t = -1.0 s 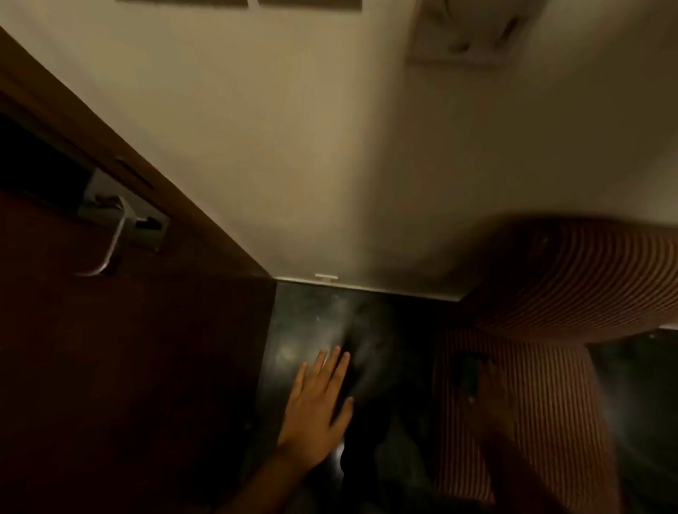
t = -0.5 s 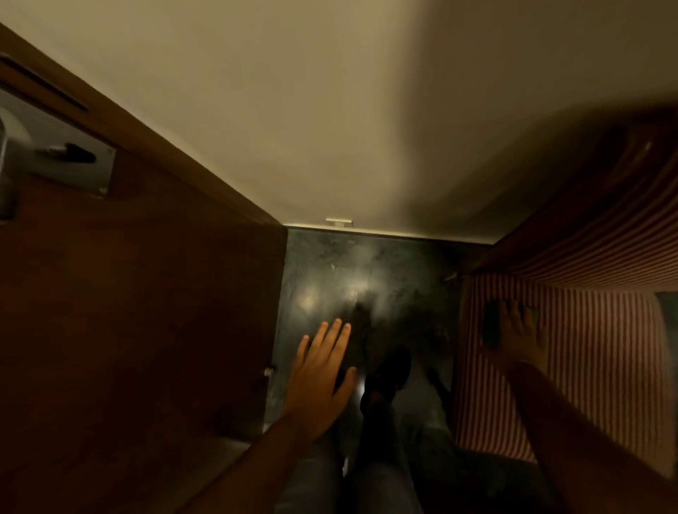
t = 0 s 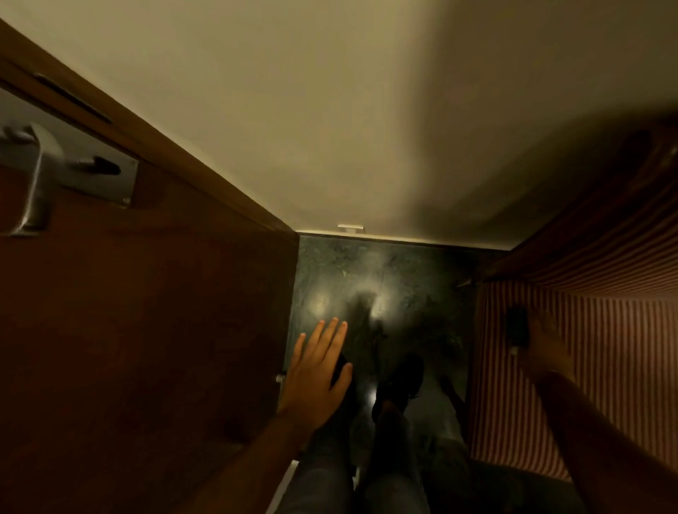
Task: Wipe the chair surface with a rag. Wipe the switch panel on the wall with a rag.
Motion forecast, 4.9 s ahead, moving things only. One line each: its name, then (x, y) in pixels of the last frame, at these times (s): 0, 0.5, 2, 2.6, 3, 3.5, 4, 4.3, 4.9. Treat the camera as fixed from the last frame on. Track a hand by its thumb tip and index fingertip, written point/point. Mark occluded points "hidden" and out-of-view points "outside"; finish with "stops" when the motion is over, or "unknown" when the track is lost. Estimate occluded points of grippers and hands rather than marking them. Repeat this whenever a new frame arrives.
green rag: (518, 326) (508, 312) outside outside hidden hidden hidden outside hidden
left hand: (348, 364)/(341, 322) (325, 306)/(315, 257) unknown
right hand: (520, 351)/(530, 310) (469, 315)/(491, 279) unknown

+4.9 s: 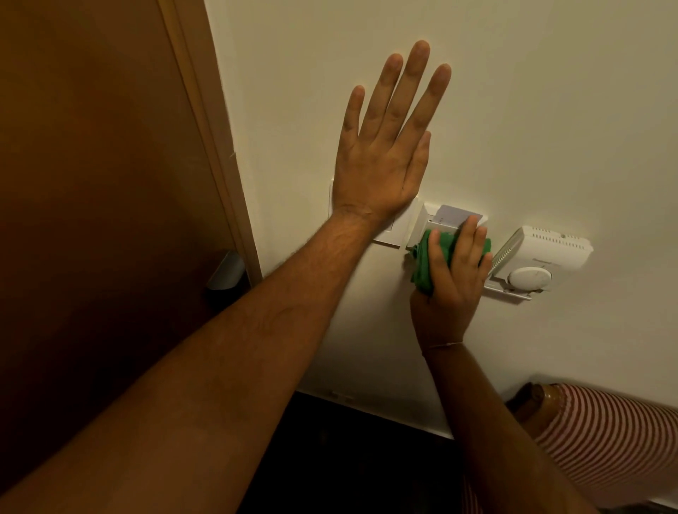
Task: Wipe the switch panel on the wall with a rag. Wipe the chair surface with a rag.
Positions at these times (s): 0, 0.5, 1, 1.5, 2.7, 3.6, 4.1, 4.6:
green rag: (443, 259) (437, 265) (458, 255) (434, 260) (436, 327) outside outside outside
left hand: (415, 130)/(427, 62) (414, 130)/(428, 61) (414, 132)/(426, 60) (413, 131)/(427, 60) (408, 164)/(405, 95) outside/(399, 485) outside/(395, 500) outside/(389, 504)
right hand: (435, 257)/(446, 230) (426, 266)/(434, 235) (464, 256)/(467, 226) (425, 266)/(427, 232) (431, 344)/(421, 296) outside unknown

